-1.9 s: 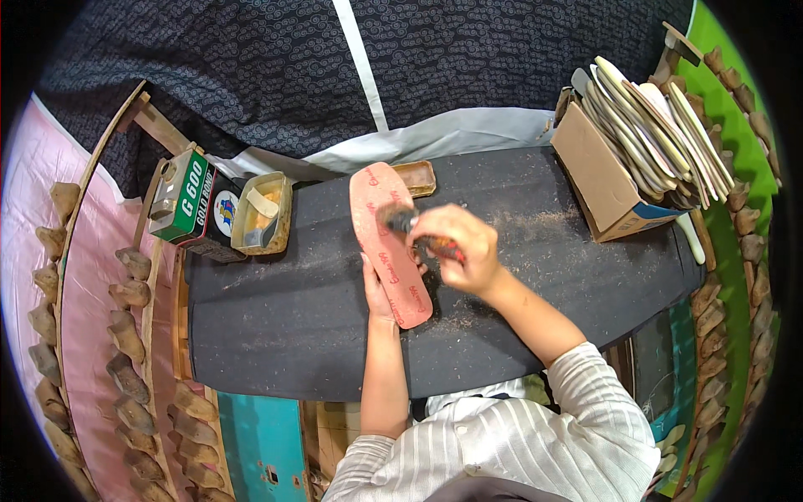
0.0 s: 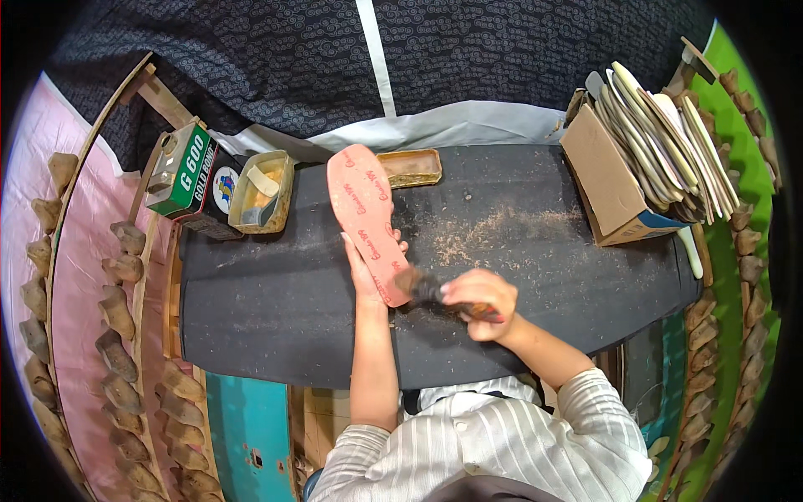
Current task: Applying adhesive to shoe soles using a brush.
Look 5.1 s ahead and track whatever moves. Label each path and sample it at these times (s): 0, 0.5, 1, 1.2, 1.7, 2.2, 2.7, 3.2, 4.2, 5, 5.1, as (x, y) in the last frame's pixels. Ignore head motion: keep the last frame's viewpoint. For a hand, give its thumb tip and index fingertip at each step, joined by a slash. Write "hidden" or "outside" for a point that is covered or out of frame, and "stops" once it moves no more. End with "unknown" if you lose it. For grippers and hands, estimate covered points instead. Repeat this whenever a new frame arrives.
pink shoe sole with red lettering: (369, 225) (411, 224) (378, 224) (372, 223) (371, 225) (405, 229) (383, 227) (369, 226) (395, 231) (427, 419) (422, 444)
glue brush with red handle: (445, 296) (406, 231) (411, 296) (417, 309) (442, 319) (452, 227) (454, 146) (420, 167) stops
left hand: (332, 235)/(372, 209) (375, 234)/(404, 223) (351, 229)/(391, 215) (341, 232)/(379, 214) (340, 232)/(377, 206) (370, 236)/(415, 223) (349, 231)/(395, 208) (335, 234)/(374, 207) (351, 241)/(403, 213) (438, 439)/(412, 421) (437, 462)/(412, 448)
right hand: (462, 310)/(448, 299) (416, 263)/(409, 247) (420, 311)/(413, 300) (430, 326)/(419, 318) (458, 325)/(441, 319) (474, 235)/(452, 220) (472, 151)/(459, 137) (415, 166)/(417, 159) (468, 235)/(464, 225) (442, 409)/(432, 397) (433, 437)/(422, 425)

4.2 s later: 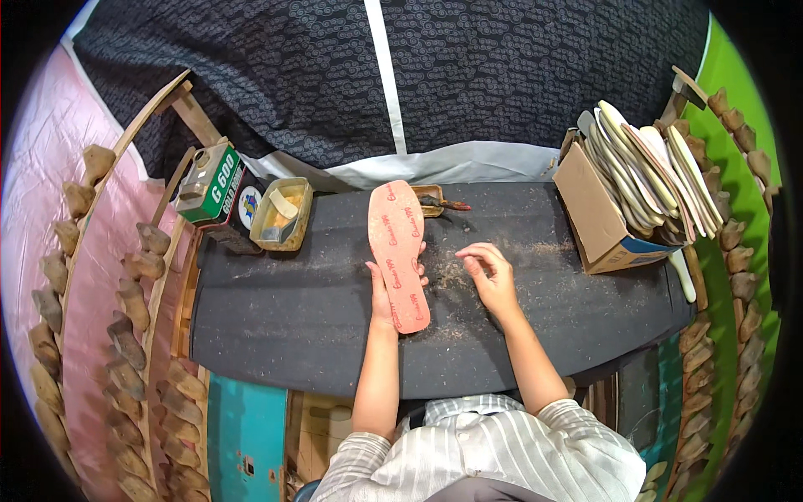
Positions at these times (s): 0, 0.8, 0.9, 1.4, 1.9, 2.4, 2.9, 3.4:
pink shoe sole with red lettering: (399, 256) (419, 427) (413, 452) outside outside outside outside outside
left hand: (361, 262)/(407, 241) (428, 447)/(405, 430) (426, 471)/(403, 457) outside outside outside outside outside
right hand: (463, 261)/(460, 252) (433, 417)/(424, 405) (423, 443)/(414, 432) outside outside outside outside (381, 491)/(377, 491)

